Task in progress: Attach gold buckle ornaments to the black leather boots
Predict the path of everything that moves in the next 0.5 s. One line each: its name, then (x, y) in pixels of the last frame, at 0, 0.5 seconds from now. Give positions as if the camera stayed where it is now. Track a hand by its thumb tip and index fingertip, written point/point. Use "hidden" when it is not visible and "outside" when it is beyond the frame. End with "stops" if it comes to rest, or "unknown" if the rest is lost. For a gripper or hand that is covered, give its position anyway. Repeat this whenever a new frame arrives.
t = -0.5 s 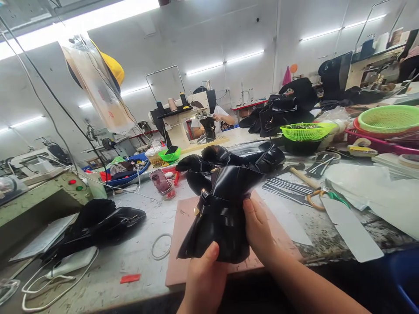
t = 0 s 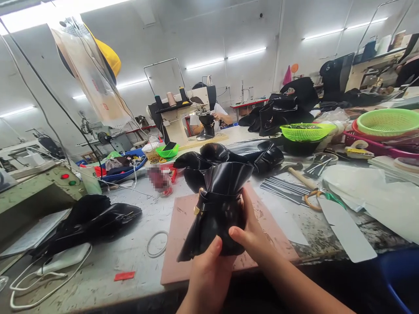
left hand: (219, 235)/(221, 216) (210, 235)/(215, 212)

